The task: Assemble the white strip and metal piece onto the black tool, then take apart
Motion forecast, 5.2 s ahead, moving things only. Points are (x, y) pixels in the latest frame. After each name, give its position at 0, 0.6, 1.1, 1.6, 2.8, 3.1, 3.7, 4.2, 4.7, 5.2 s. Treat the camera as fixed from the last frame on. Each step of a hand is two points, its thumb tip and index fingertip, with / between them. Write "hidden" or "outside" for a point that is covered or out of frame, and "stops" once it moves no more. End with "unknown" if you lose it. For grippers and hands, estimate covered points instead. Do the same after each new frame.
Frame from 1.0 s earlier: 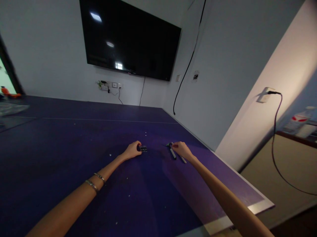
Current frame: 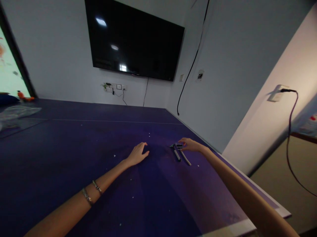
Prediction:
black and gray razor-like tool: (176, 153) (176, 153) (176, 153) (176, 153) (176, 153) (176, 153) (176, 153) (175, 151) (175, 151) (158, 146)
small dark metal piece: (180, 145) (187, 151) stops
left hand: (149, 152)/(149, 146) (148, 158)/(146, 152) (148, 158)/(147, 152) (129, 155)/(128, 150) (117, 155)/(118, 152) (117, 154)/(118, 152) (117, 154)/(117, 151) (116, 154)/(117, 151) (117, 151)/(118, 150) (151, 148)/(151, 152)
right hand: (181, 151)/(177, 143) (191, 154)/(185, 148) (186, 150)/(180, 142) (157, 154)/(156, 147) (154, 155)/(155, 150) (155, 155)/(154, 150) (176, 151)/(176, 149) (179, 157)/(178, 157) (179, 156)/(177, 156) (162, 151)/(159, 152)

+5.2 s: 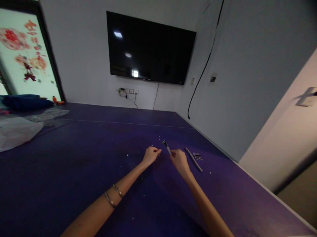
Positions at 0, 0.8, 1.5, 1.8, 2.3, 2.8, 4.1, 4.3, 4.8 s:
black and gray razor-like tool: (168, 149) (151, 151) (142, 153) stops
curved white strip: (194, 159) (194, 159) (194, 159) (194, 159) (190, 156) (163, 153) (149, 155) stops
left hand: (161, 150)/(161, 155) (153, 149)/(150, 154) (143, 151)/(141, 153) (145, 153)/(140, 154) (144, 155)/(140, 157) (145, 152)/(141, 157) (139, 147)/(138, 153) stops
right hand: (172, 154)/(169, 155) (164, 155)/(164, 155) (194, 157)/(195, 161) (194, 158)/(197, 162) (193, 160)/(196, 165) (164, 155)/(167, 159) (181, 154)/(177, 149) (198, 156)/(191, 150) (202, 160)/(195, 153)

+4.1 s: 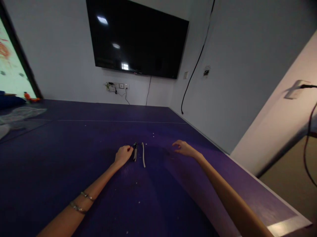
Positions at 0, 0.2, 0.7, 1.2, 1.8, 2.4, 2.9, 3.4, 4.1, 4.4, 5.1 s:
small dark metal piece: (191, 151) (191, 151) (193, 151) (185, 150) (150, 149) stops
left hand: (132, 147)/(131, 154) (132, 147)/(130, 153) (131, 146)/(129, 152) (131, 146)/(129, 153) (131, 146)/(129, 153) (130, 147)/(130, 153) (130, 146)/(129, 153) (124, 146)/(125, 145) (123, 149)/(123, 146) unknown
right hand: (177, 151)/(172, 146) (193, 152)/(186, 146) (197, 155)/(189, 149) (188, 153)/(183, 147) (152, 153)/(148, 148) (152, 153)/(148, 147) (157, 149)/(155, 144) (162, 151)/(160, 147) stops

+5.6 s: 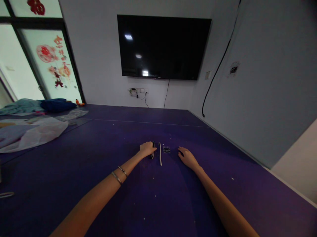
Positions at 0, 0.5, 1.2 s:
black and gray razor-like tool: (153, 153) (153, 151) (139, 142)
left hand: (156, 149)/(152, 148) (155, 147)/(154, 148) (141, 139)/(142, 141)

